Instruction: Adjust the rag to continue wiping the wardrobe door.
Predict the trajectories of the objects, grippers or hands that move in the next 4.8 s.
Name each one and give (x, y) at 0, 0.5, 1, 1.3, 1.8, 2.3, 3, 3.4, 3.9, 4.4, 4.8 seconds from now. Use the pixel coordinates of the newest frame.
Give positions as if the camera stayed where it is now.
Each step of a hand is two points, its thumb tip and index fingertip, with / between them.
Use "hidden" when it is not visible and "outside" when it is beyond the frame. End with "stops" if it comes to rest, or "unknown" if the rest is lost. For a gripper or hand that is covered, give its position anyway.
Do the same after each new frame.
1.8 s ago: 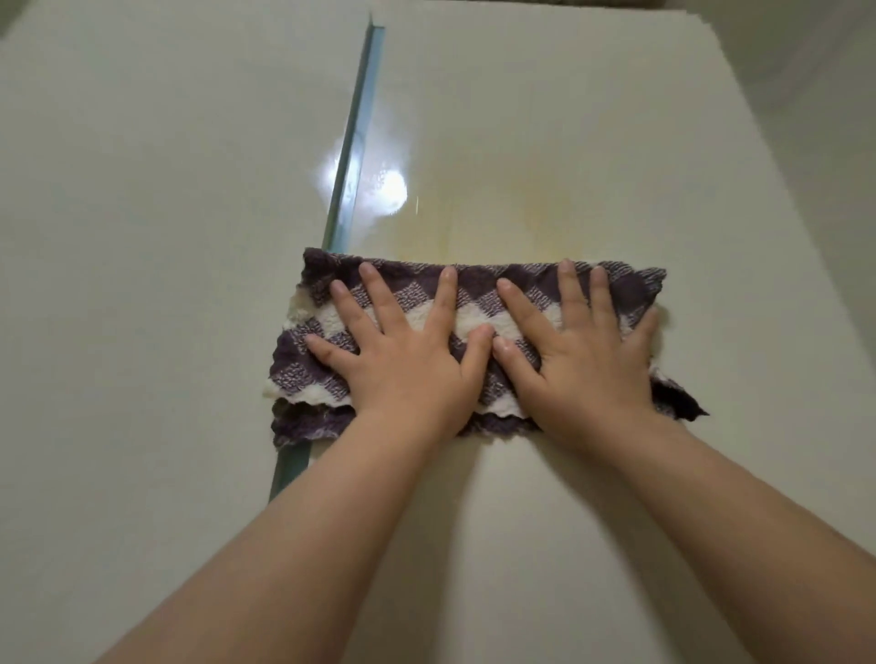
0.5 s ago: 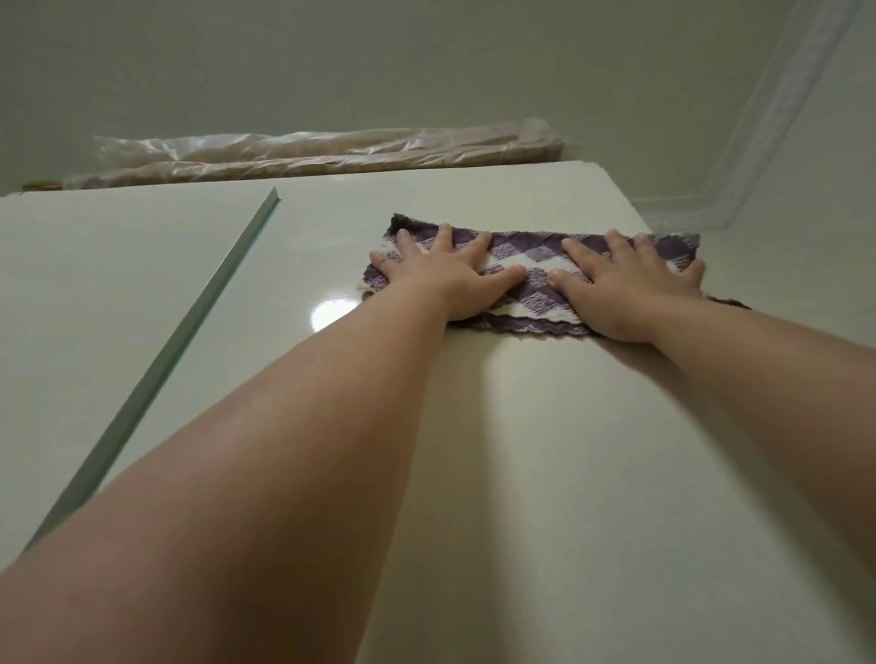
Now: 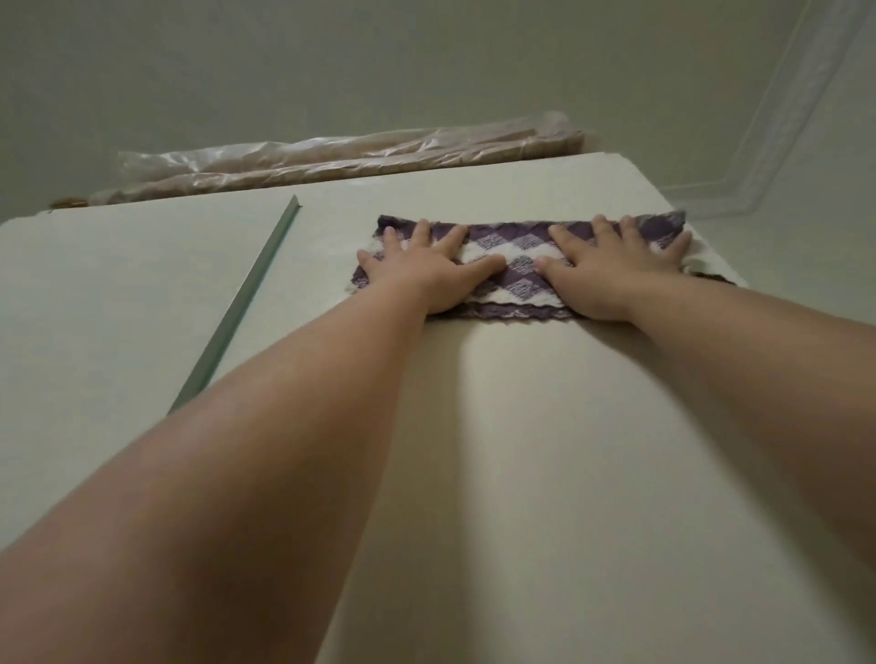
purple and white checkered rag: (520, 266) (369, 292) (530, 268) (574, 301) (597, 418) (400, 607) (555, 477) (703, 651) outside outside outside
left hand: (509, 258)/(466, 222) (348, 283)/(310, 249) (517, 265)/(475, 227) (565, 296)/(514, 250) (578, 423)/(509, 335) (352, 637)/(295, 480) (546, 476)/(451, 380) (723, 654)/(559, 471) unknown
right hand: (539, 251)/(554, 220) (376, 277)/(394, 241) (550, 254)/(563, 219) (601, 286)/(614, 244) (628, 403)/(643, 328) (432, 586)/(461, 449) (590, 461)/(598, 367) (781, 647)/(770, 481) unknown

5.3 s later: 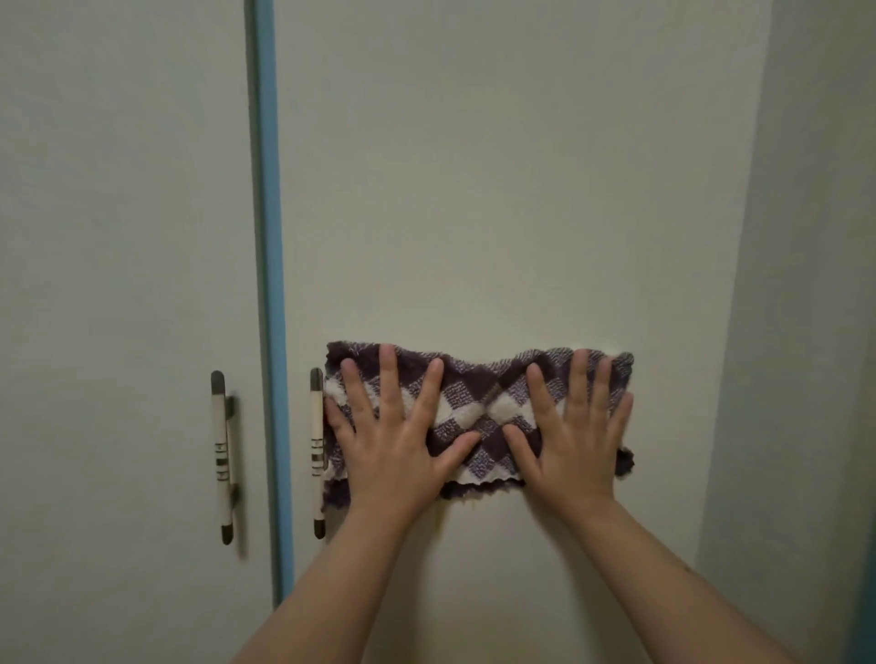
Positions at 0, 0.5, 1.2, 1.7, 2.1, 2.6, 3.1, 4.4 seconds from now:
purple and white checkered rag: (479, 422) (473, 490) (591, 262) (627, 321) (630, 464) (537, 538) (397, 557) (624, 574)
left hand: (474, 429)/(427, 354) (469, 493)/(416, 419) (611, 232)/(586, 168) (662, 304)/(644, 242) (649, 454)/(641, 396) (539, 528)/(509, 469) (401, 554)/(362, 496) (658, 592)/(617, 524)
right hand: (509, 418)/(535, 358) (504, 485)/(530, 425) (616, 245)/(636, 188) (664, 313)/(692, 262) (657, 461)/(688, 410) (549, 519)/(561, 465) (412, 536)/(403, 484) (620, 594)/(656, 521)

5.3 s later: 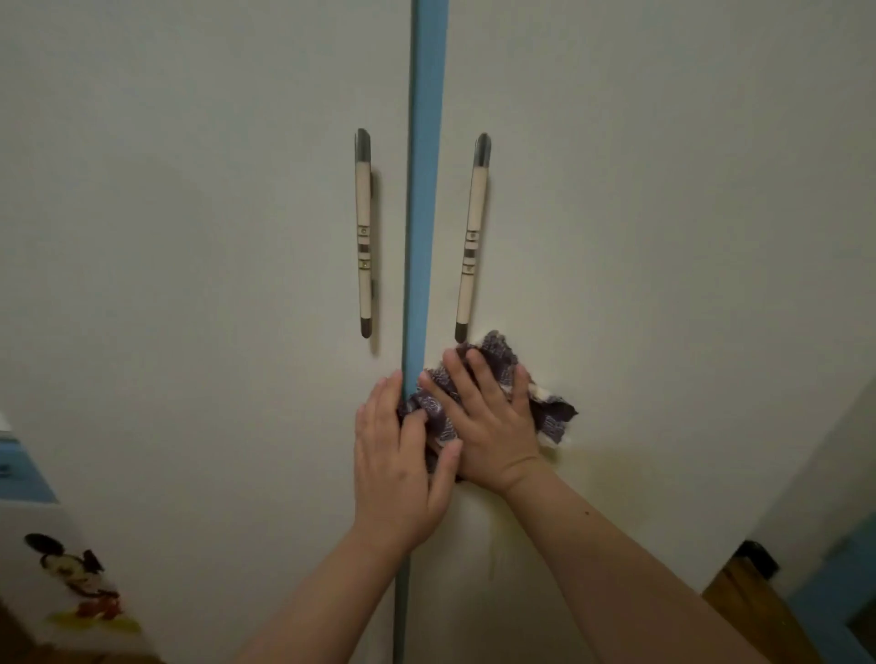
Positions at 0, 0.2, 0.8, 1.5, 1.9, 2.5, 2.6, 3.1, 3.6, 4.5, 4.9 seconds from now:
purple and white checkered rag: (486, 408) (457, 433) (456, 469) (723, 479) (707, 534) (473, 496) (456, 506) (443, 550) (605, 564) (665, 600) (719, 521)
left hand: (449, 432)/(424, 409) (442, 449)/(414, 403) (464, 496)/(420, 432) (485, 510)/(438, 451) (446, 505)/(418, 467) (437, 554)/(418, 499) (433, 560)/(403, 502) (463, 562)/(443, 520) (490, 591)/(455, 544) (489, 583)/(456, 521) (490, 571)/(456, 524)
right hand: (430, 422)/(424, 361) (408, 448)/(389, 398) (415, 464)/(406, 422) (709, 458)/(763, 439) (700, 520)/(745, 502) (447, 495)/(470, 465) (432, 510)/(445, 467) (412, 558)/(407, 524) (581, 554)/(596, 525) (643, 586)/(683, 555) (697, 511)/(755, 474)

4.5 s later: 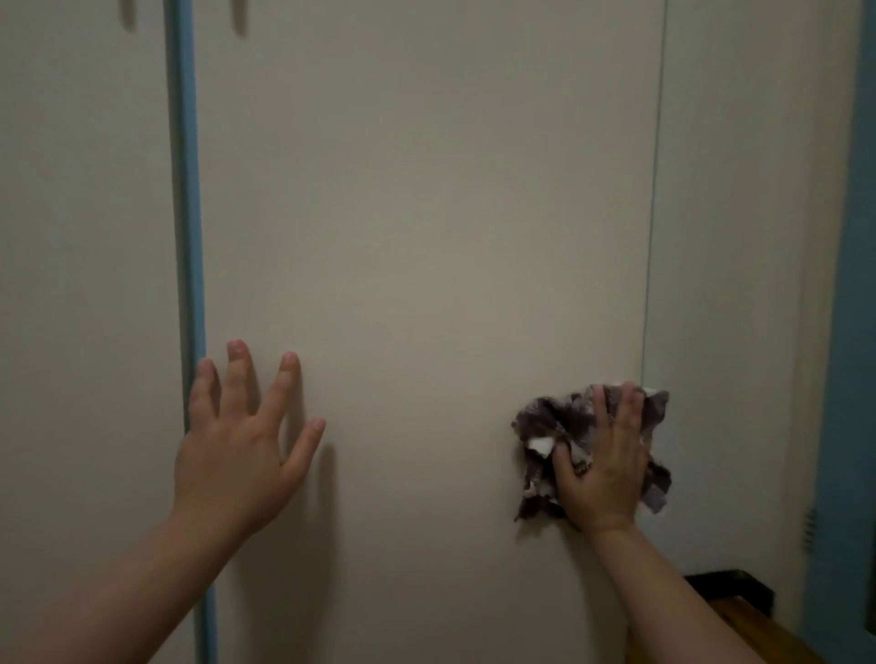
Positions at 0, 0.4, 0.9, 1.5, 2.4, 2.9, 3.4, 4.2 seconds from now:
purple and white checkered rag: (591, 449) (603, 292) (597, 345) (595, 366) (304, 482) (284, 597) (464, 558) outside
left hand: (324, 413)/(284, 358) (324, 389)/(288, 374) (331, 382)/(288, 366) (318, 388)/(280, 354) (225, 491)/(223, 440) (257, 598)/(254, 522) (328, 574)/(299, 505) (330, 564)/(298, 500)
right hand: (558, 433)/(595, 386) (572, 271)/(614, 221) (564, 324)/(604, 274) (563, 353)/(598, 301) (253, 519)/(249, 433) (249, 628)/(215, 581) (436, 577)/(421, 512) outside/(587, 612)

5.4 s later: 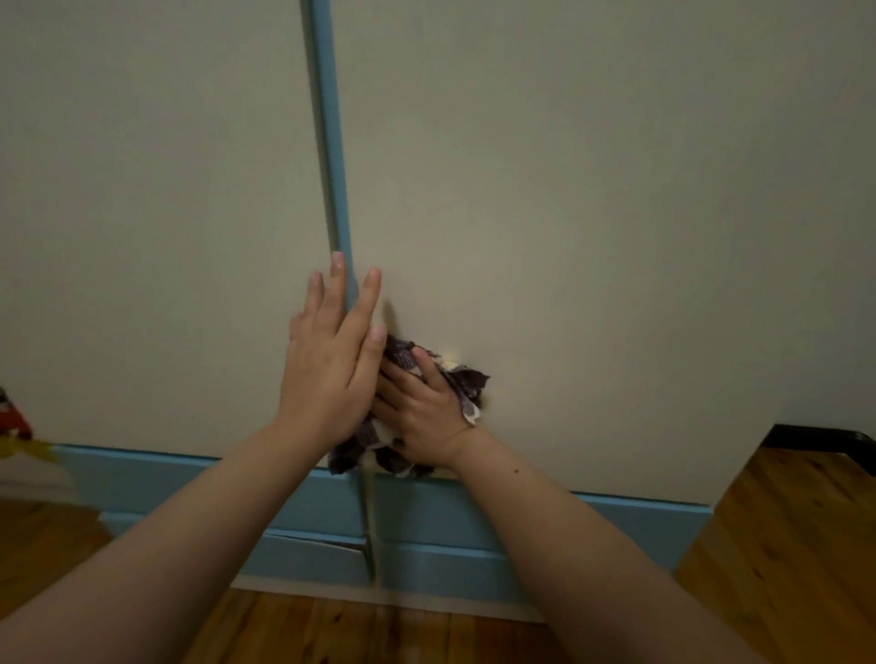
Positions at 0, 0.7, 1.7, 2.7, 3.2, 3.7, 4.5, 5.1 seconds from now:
purple and white checkered rag: (408, 408) (401, 421) (493, 462) (612, 380) (658, 460) (653, 287) (507, 54) outside
left hand: (380, 321)/(365, 261) (351, 388)/(332, 315) (429, 395)/(447, 304) (420, 397)/(431, 309) (429, 395)/(433, 305) (429, 341)/(408, 257) (465, 185)/(406, 81) (554, 7)/outside
right hand: (397, 415)/(366, 377) (379, 423)/(361, 407) (470, 450)/(459, 449) (575, 390)/(576, 328) (630, 444)/(734, 446) (588, 270)/(708, 197) (464, 76)/outside outside

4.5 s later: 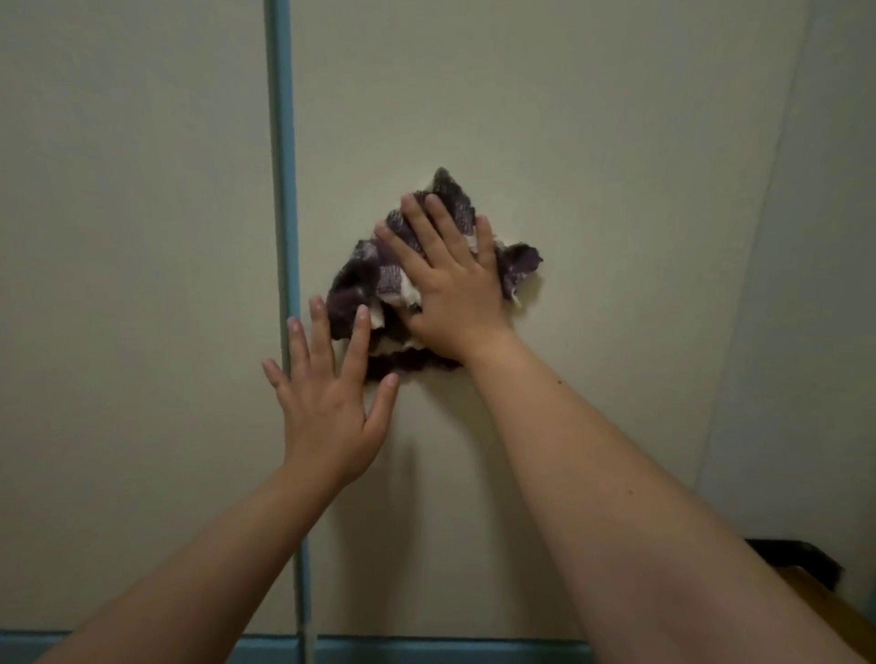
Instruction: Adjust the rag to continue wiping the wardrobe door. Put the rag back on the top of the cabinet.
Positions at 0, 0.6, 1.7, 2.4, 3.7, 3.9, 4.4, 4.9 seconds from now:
purple and white checkered rag: (424, 281) (677, 223) outside outside outside outside outside outside
left hand: (394, 373)/(352, 306) (446, 270)/(412, 205) outside outside outside outside outside outside
right hand: (396, 292)/(383, 220) (661, 193)/(739, 149) outside outside outside outside outside outside

